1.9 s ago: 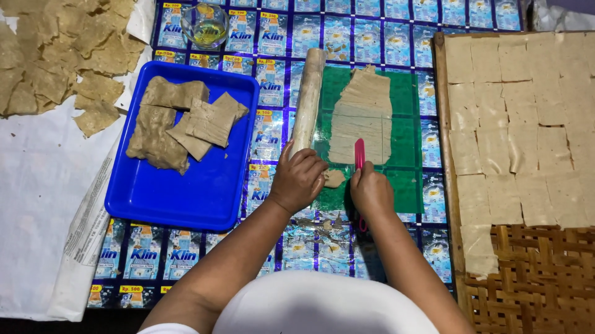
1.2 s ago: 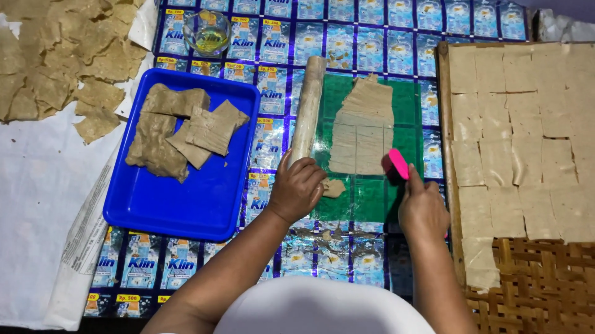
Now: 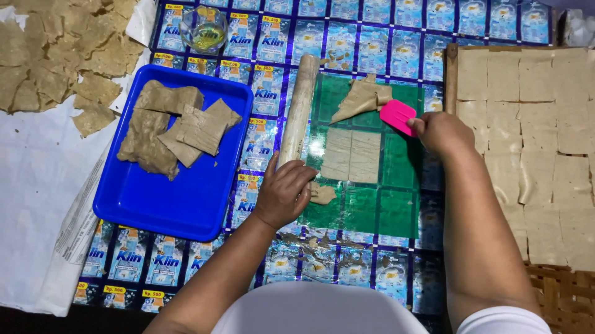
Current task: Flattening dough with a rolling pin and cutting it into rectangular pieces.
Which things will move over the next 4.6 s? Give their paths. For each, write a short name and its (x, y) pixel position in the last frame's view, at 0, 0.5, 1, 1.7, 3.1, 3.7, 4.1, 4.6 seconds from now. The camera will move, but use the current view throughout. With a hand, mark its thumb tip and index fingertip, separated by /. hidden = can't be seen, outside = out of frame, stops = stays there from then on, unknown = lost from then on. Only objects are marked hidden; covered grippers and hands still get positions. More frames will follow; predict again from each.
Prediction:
pink plastic spatula: (409, 122) (388, 155) (376, 189) (409, 215) stops
rolling pin: (298, 114) (311, 124) stops
large dough sheet: (361, 98) (376, 101) stops
rectangular cut dough piece: (364, 157) (367, 156) (341, 170) (383, 243) outside outside outside outside
left hand: (307, 183)/(317, 173) (339, 167)/(348, 157) (313, 153)/(343, 153) (364, 198)/(390, 225) (471, 287)/(484, 263) (481, 287)/(492, 264) stops
right hand: (417, 123)/(419, 132) (394, 159)/(396, 166) (386, 214)/(380, 188) (426, 231)/(391, 229) outside outside outside outside

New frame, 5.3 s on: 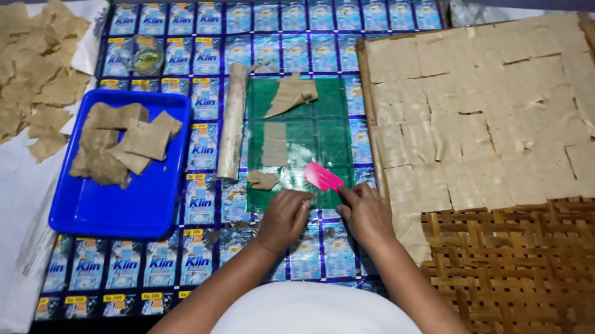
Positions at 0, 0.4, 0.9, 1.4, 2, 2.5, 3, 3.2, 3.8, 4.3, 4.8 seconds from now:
pink plastic spatula: (335, 184) (332, 189) (317, 197) (300, 143) (340, 110) (322, 123) (317, 135) (294, 179) (290, 191) stops
rolling pin: (232, 122) (232, 122) (232, 122) (232, 122) (232, 122) (232, 122) (232, 122) (234, 121) (299, 117) (299, 127) (297, 130)
large dough sheet: (291, 95) (291, 95) (291, 95) (291, 95) (292, 98) (288, 109) (278, 106) (284, 106) stops
small dough scrap: (263, 180) (276, 180) (276, 166) hidden hidden hidden hidden hidden hidden hidden hidden
left hand: (309, 204)/(314, 196) (276, 197)/(271, 177) (268, 179)/(267, 159) (278, 121)/(280, 112) (282, 94)/(282, 81) (289, 126)/(293, 116) (283, 132)/(285, 116) (250, 145)/(216, 116) (282, 126)/(283, 103) (275, 108)/(269, 90) (272, 112)/(265, 94)
right hand: (341, 210)/(339, 191) (349, 204)/(338, 188) (332, 207)/(323, 193) (309, 147)/(306, 146) (344, 122)/(343, 125) (339, 139)/(328, 128) (334, 160)/(323, 139) (312, 199)/(301, 176) (320, 93)/(329, 105) (324, 107)/(326, 90) (317, 113)/(330, 94)

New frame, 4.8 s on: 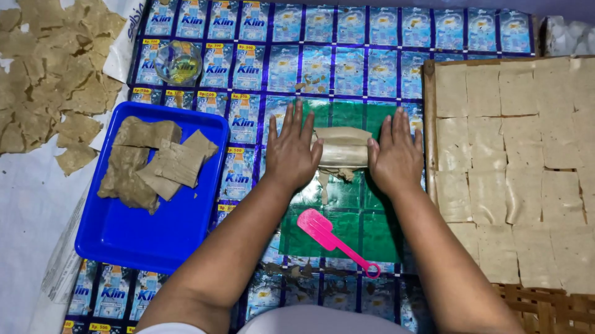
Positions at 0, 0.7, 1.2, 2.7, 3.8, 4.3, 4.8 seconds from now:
rolling pin: (344, 156) (346, 147) (347, 175) (369, 144) (344, 166) (342, 161) (339, 167)
large dough sheet: (342, 141) (342, 141) (342, 141) (340, 170) stops
left hand: (320, 140)/(312, 115) (319, 130)/(314, 109) (316, 177)/(314, 153) (340, 188)/(339, 178) (317, 148)/(309, 128) (318, 136)/(310, 118) (312, 151)/(308, 129)
right hand: (371, 140)/(388, 117) (370, 125)/(384, 108) (371, 175)/(388, 150) (387, 179)/(403, 151) (366, 151)/(377, 129) (367, 138)/(378, 115) (361, 150)/(368, 130)

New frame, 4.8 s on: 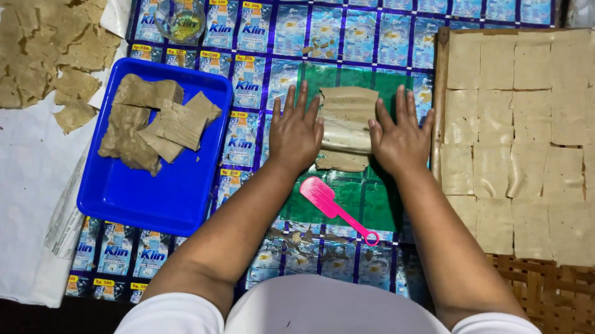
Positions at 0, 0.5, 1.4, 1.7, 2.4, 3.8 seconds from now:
rolling pin: (348, 138) (351, 146) (343, 177) (350, 144) (346, 171) (355, 135)
left hand: (321, 120)/(318, 97) (320, 154)/(321, 128) (321, 178)/(313, 150) (326, 112)/(318, 92) (323, 169)/(315, 138) (327, 130)/(318, 99)
right hand: (371, 122)/(380, 102) (380, 168)/(381, 134) (363, 186)/(388, 155) (375, 119)/(389, 96) (368, 177)/(395, 148) (373, 144)/(396, 115)

